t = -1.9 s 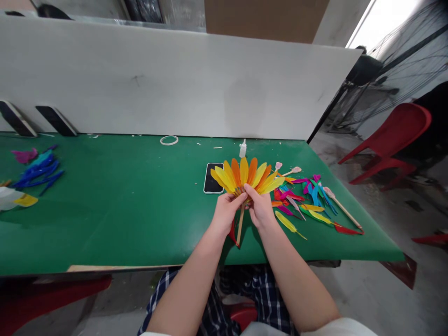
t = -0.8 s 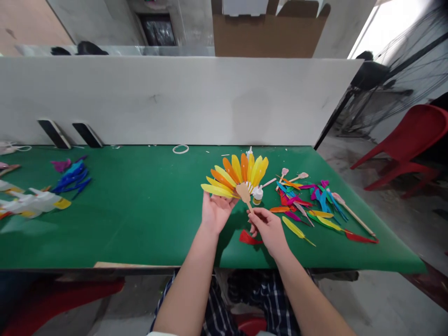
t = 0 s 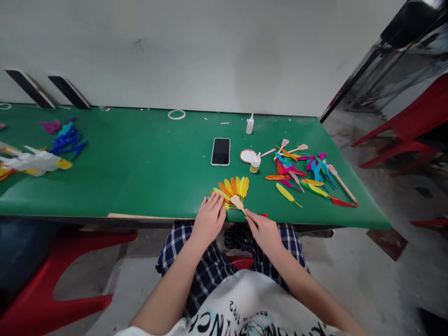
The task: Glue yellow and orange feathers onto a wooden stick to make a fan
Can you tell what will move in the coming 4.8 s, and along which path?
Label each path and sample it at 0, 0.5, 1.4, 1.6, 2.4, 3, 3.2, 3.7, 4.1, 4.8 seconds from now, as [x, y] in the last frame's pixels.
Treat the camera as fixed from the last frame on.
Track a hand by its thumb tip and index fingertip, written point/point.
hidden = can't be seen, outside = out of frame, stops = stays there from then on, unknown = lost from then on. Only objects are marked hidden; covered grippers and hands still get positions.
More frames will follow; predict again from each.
yellow and orange feather fan on a wooden stick: [234, 198] [237, 196] [265, 190] [266, 189] [260, 192] [266, 189] [261, 188] stops
left hand: [224, 207]/[226, 195] [212, 203]/[211, 192] [264, 214]/[260, 193] [256, 213]/[248, 194] [246, 185]/[243, 184] [245, 194]/[235, 178] [260, 202]/[256, 196] [262, 199]/[260, 202] stops
right hand: [248, 218]/[244, 210] [250, 220]/[247, 211] [261, 203]/[257, 193] [270, 196]/[265, 193] [262, 201]/[260, 196] [268, 196]/[267, 189] [266, 195]/[267, 186] stops

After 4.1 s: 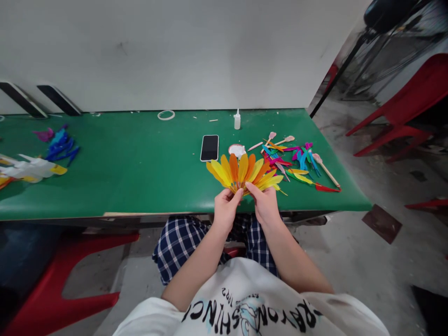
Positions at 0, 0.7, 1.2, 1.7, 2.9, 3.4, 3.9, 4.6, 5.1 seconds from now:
left hand: [242, 189]/[241, 194] [242, 189]/[241, 194] [241, 188]/[239, 194] [242, 192]/[240, 197] [242, 191]/[240, 194] [244, 193]/[244, 196] [245, 193]/[245, 195] [229, 181]/[227, 179] [233, 177]/[230, 175]
right hand: [246, 183]/[249, 171] [248, 182]/[248, 174] [246, 183]/[246, 178] [246, 185]/[247, 182] [245, 186]/[247, 185] [246, 185]/[247, 184] [245, 185]/[246, 183] stops

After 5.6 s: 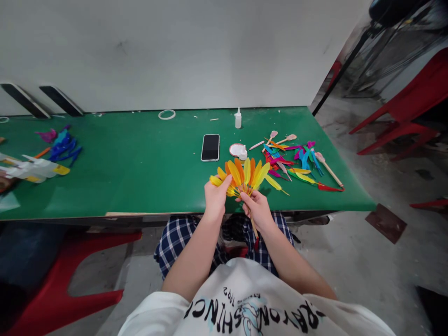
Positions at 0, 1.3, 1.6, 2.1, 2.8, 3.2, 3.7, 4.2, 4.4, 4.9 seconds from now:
left hand: [232, 176]/[229, 176] [239, 186]/[231, 178] [240, 186]/[229, 178] [240, 186]/[231, 182] [230, 170]/[220, 156] [243, 170]/[244, 158] [244, 171]/[245, 159] [236, 171]/[237, 158] [237, 171]/[238, 159] [211, 165]/[208, 157]

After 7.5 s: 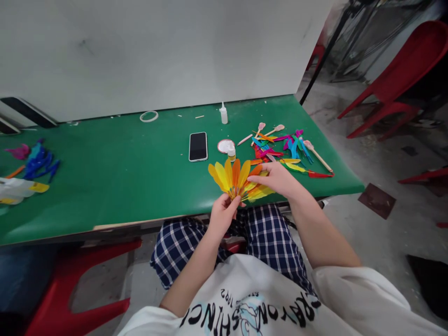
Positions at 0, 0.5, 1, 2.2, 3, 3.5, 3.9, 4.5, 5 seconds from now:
yellow and orange feather fan on a wooden stick: [235, 188] [236, 187] [235, 188] [221, 184] [206, 182] [205, 176] [217, 175] [225, 179] [223, 181]
yellow feather: [265, 177] [265, 177] [265, 177] [265, 177] [265, 177] [259, 173] [221, 188] [217, 196] [215, 197]
left hand: [241, 196]/[238, 201] [241, 196]/[238, 200] [241, 195]/[239, 197] [226, 187]/[229, 186] [218, 193]/[220, 193] [217, 185]/[219, 185] [222, 192]/[217, 193] [226, 197]/[227, 196] [225, 200]/[223, 198]
right hand: [249, 178]/[247, 178] [248, 179]/[245, 178] [247, 183]/[245, 181] [238, 203]/[237, 204] [261, 186]/[259, 188] [261, 178]/[262, 180] [229, 192]/[233, 194] [229, 199]/[234, 199] [227, 192]/[227, 194]

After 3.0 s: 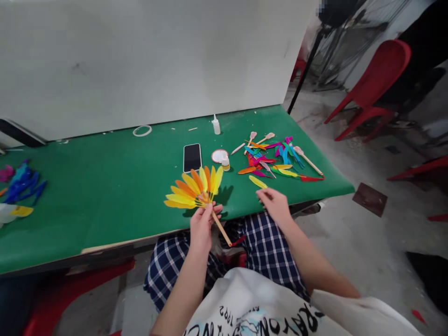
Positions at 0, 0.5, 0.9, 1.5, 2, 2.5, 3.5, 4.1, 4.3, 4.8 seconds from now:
yellow and orange feather fan on a wooden stick: [201, 194] [200, 187] [212, 186] [220, 189] [218, 191] [234, 180] [229, 182] stops
yellow feather: [259, 183] [253, 181] [216, 199] [213, 207] [212, 209] [208, 191] [208, 190] [209, 190] stops
left hand: [214, 204]/[216, 204] [213, 196]/[215, 196] [218, 202]/[213, 204] [222, 207]/[223, 206] [221, 211]/[220, 209] [213, 189]/[214, 193] [217, 188]/[217, 196] [216, 190]/[218, 195] [219, 190]/[222, 194] [229, 193]/[232, 193]
right hand: [256, 194]/[254, 196] [256, 186]/[257, 187] [225, 203]/[229, 204] [225, 209]/[231, 209] [223, 203]/[223, 205] [237, 188]/[235, 191] [230, 194]/[228, 190] [230, 195]/[228, 193] [230, 194]/[228, 193] [232, 195]/[229, 189]

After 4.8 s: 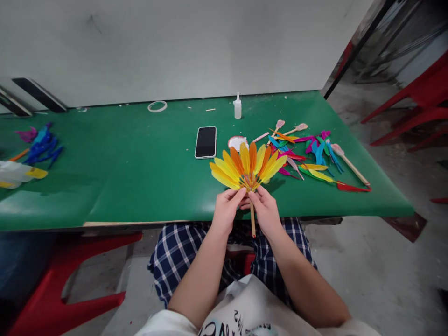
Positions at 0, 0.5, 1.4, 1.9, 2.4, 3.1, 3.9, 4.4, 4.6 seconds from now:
yellow and orange feather fan on a wooden stick: [249, 175] [247, 176] [221, 173] [221, 173] [237, 160] [242, 169] stops
yellow feather: [227, 181] [223, 182] [200, 181] [200, 181] [215, 168] [221, 175] [219, 179] stops
golden yellow feather: [316, 167] [316, 167] [314, 167] [334, 154] [272, 172] [267, 172] [270, 169] stops
left hand: [246, 189]/[249, 190] [249, 191]/[250, 193] [230, 186]/[229, 186] [228, 186]/[228, 186] [241, 174]/[243, 174] [246, 183]/[247, 182] stops
right hand: [249, 192]/[245, 184] [249, 194]/[247, 180] [312, 167]/[315, 168] [343, 151]/[339, 149] [282, 168]/[279, 145] [254, 181]/[253, 180] [255, 179]/[256, 180] [257, 178]/[257, 183] [257, 179]/[258, 184]

